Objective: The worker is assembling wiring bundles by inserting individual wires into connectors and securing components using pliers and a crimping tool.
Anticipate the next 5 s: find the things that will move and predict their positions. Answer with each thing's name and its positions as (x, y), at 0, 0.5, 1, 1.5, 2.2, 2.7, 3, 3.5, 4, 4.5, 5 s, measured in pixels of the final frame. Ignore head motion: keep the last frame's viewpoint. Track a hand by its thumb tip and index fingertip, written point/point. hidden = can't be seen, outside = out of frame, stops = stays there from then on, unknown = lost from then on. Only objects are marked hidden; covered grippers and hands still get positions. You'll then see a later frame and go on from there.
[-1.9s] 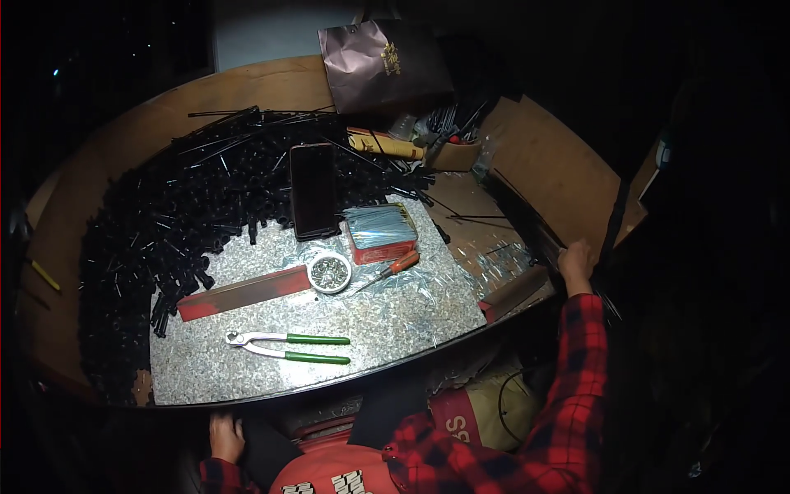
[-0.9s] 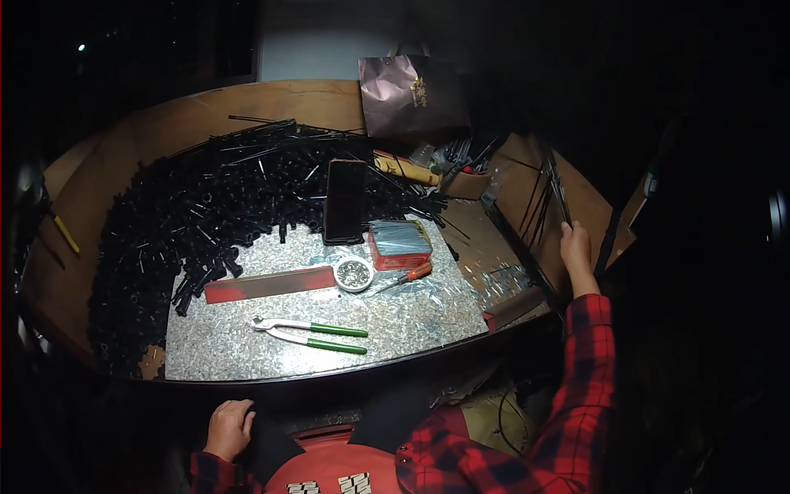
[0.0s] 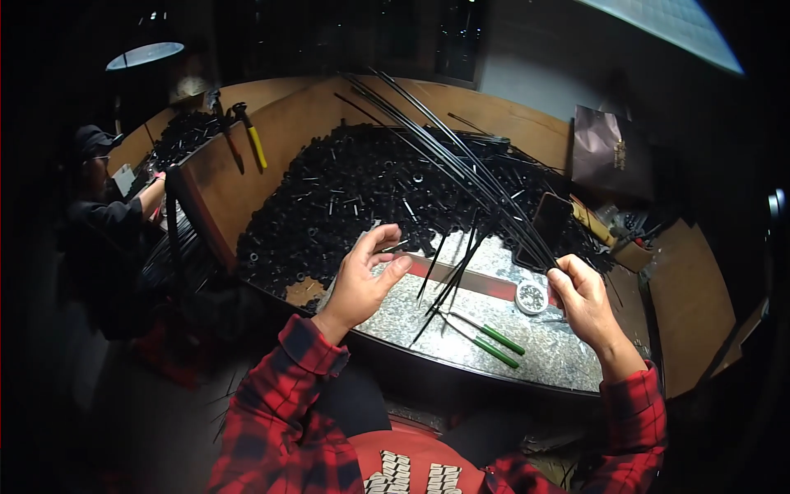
bundle of black umbrella ribs: (475, 179) (427, 213) (427, 223) (429, 235) (417, 241) (435, 230) (402, 210) (362, 224) (364, 244) (388, 238) (449, 241)
green-handled pliers: (478, 335) (478, 335) (478, 335) (478, 335) (478, 335) (478, 335) (478, 335) (478, 335) (478, 335) (483, 333) (527, 316)
left hand: (408, 260)/(398, 230) (400, 244)/(392, 236) (404, 258)/(393, 262) (461, 260)/(473, 266) (441, 250)/(448, 254) (449, 288)/(436, 268) (443, 276)/(362, 207) (392, 219)/(351, 186) (384, 230)/(378, 220) (409, 227)/(408, 214) (472, 231)/(470, 217)
right hand: (555, 271)/(553, 282) (523, 261)/(513, 273) (522, 266)/(512, 279) (492, 288)/(483, 298) (491, 283)/(480, 282) (464, 292)/(456, 303) (460, 313)/(459, 323) (444, 340)/(439, 306) (463, 340)/(457, 315) (512, 346)/(521, 329) (497, 344)/(475, 325)

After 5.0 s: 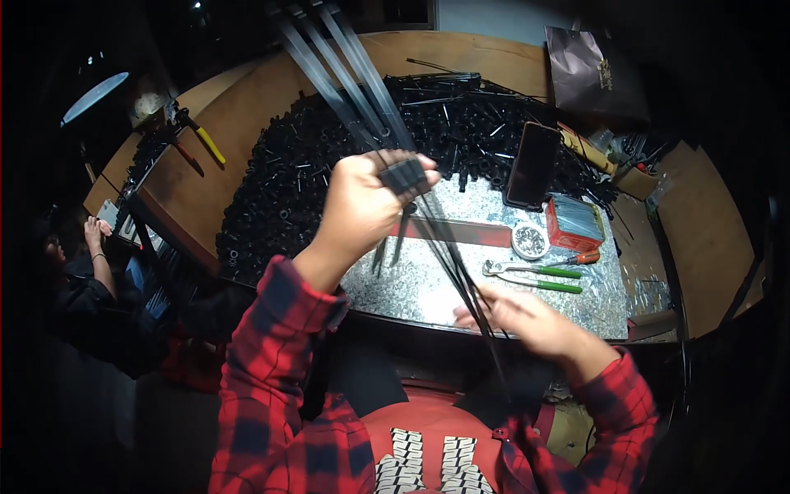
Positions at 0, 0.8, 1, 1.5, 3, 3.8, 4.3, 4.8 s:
bundle of black umbrella ribs: (413, 198) (436, 289) (441, 291) (437, 289) (440, 281) stops
left hand: (436, 182)/(431, 166) (434, 363)/(457, 315) (446, 344)/(460, 304) (440, 345)/(456, 286) (435, 341)/(451, 285) (427, 340)/(450, 282) (431, 340)/(451, 284) (434, 346)/(451, 284)
right hand: (490, 307)/(466, 285) (445, 353)/(443, 347) (445, 355)/(444, 343) (518, 323)/(511, 318) (490, 224)/(477, 215) (490, 223)/(474, 210) (488, 221)/(487, 220) (486, 221)/(483, 221)

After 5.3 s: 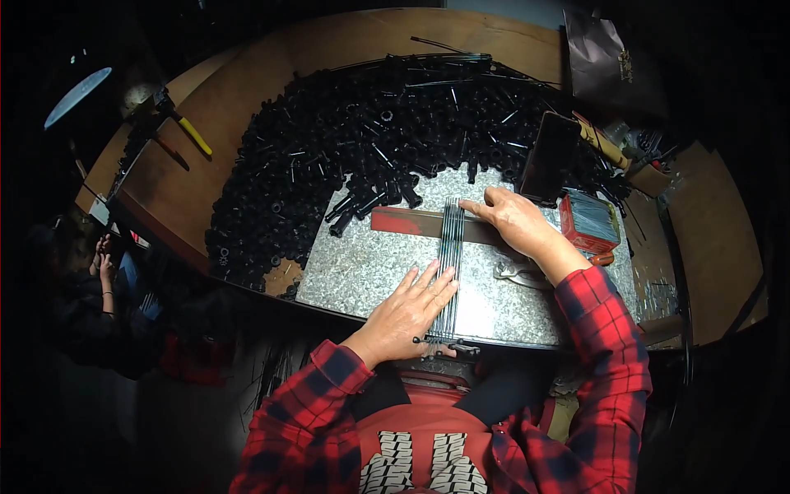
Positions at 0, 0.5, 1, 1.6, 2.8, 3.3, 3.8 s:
thin silver wire: hidden hidden hidden (610, 206) (488, 207) (487, 208) (481, 207)
right hand: (492, 213)/(464, 198) (496, 209)/(492, 206) (493, 198)/(488, 179) (614, 226)/(615, 225) (509, 216)/(498, 208) stops

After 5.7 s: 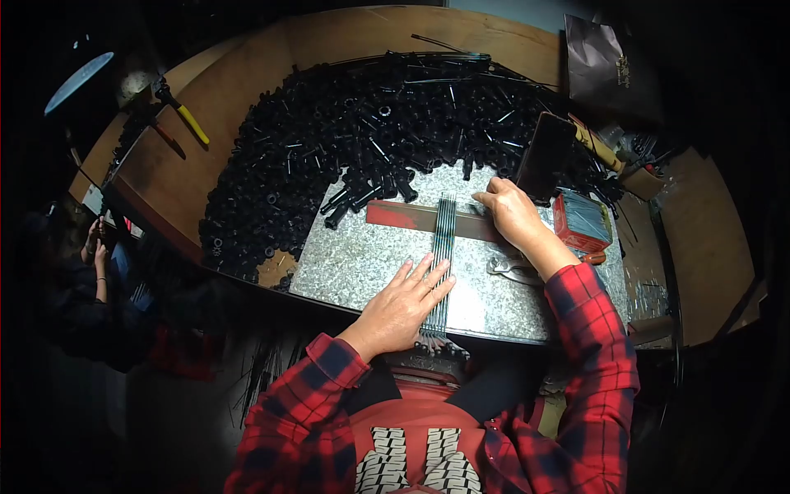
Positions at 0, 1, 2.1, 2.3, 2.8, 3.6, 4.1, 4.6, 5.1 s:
bundle of black umbrella ribs: (441, 272) hidden (476, 293) (471, 294) (429, 301) (436, 297) (440, 306) (440, 314) (425, 284)
thin silver wire: hidden hidden hidden hidden (480, 286) (495, 289) (513, 303) (504, 320) (449, 343)
right hand: (491, 205)/(477, 197) (485, 204)/(469, 193) (590, 213)/(593, 208) (531, 237)/(531, 224) (520, 299)/(503, 283) (543, 297)/(523, 282) (556, 298)/(544, 286) (531, 329)/(528, 319) (482, 349)/(474, 326)

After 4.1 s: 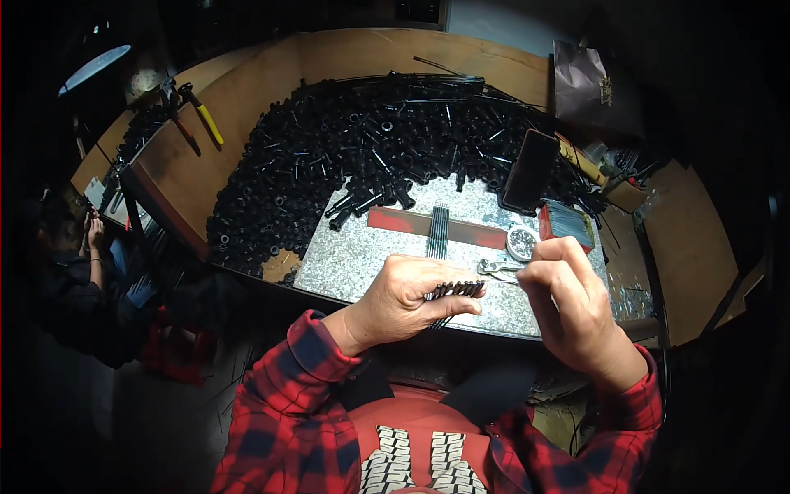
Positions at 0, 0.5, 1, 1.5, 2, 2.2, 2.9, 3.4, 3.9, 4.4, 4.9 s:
bundle of black umbrella ribs: (438, 287) (438, 294) (425, 266) (449, 315) (434, 285) (392, 284) (519, 275) (463, 329) (495, 316) (437, 333) (439, 336)
thin silver wire: (501, 280) (494, 294) (447, 313) (440, 328) (435, 340) (456, 335) hidden hidden hidden hidden hidden
left hand: (473, 307)/(479, 287) (474, 329)/(476, 292) (479, 346)/(480, 304) (448, 340)/(461, 286) (453, 256)/(452, 263) (372, 242)/(384, 250) (431, 355)/(442, 355) (448, 313)/(435, 237) (480, 330)/(493, 258) (360, 181)/(348, 171) (340, 191)/(335, 185)
right hand: (538, 278)/(526, 262) (518, 303)/(514, 290) (476, 320)/(469, 295) (576, 234)/(564, 209) (642, 192)/(624, 180) (479, 305)/(463, 293) (536, 242)/(504, 260) (427, 353)/(425, 344) (459, 348)/(443, 353) (433, 315)/(430, 326) (432, 321)/(429, 329)

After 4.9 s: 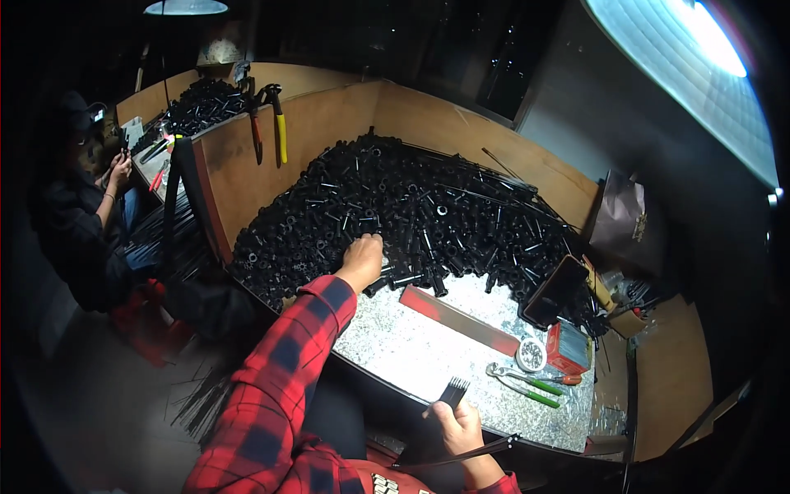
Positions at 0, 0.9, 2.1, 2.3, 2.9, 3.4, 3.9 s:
bundle of black umbrella ribs: (438, 417) (435, 418) (433, 416) (433, 416) (432, 416) (430, 416) (423, 422)
thin silver wire: hidden (462, 381) (453, 371) (453, 371) (448, 373) (445, 373) (433, 371)
black plastic hub connector: hidden (446, 337) (443, 355) (443, 356) (441, 361) (443, 361) (436, 366)
left hand: (378, 253)/(375, 245) (444, 343)/(453, 324) (438, 352)/(448, 337) (439, 353)/(449, 339) (436, 354)/(447, 342) (435, 360)/(449, 351) (433, 380)/(441, 364)

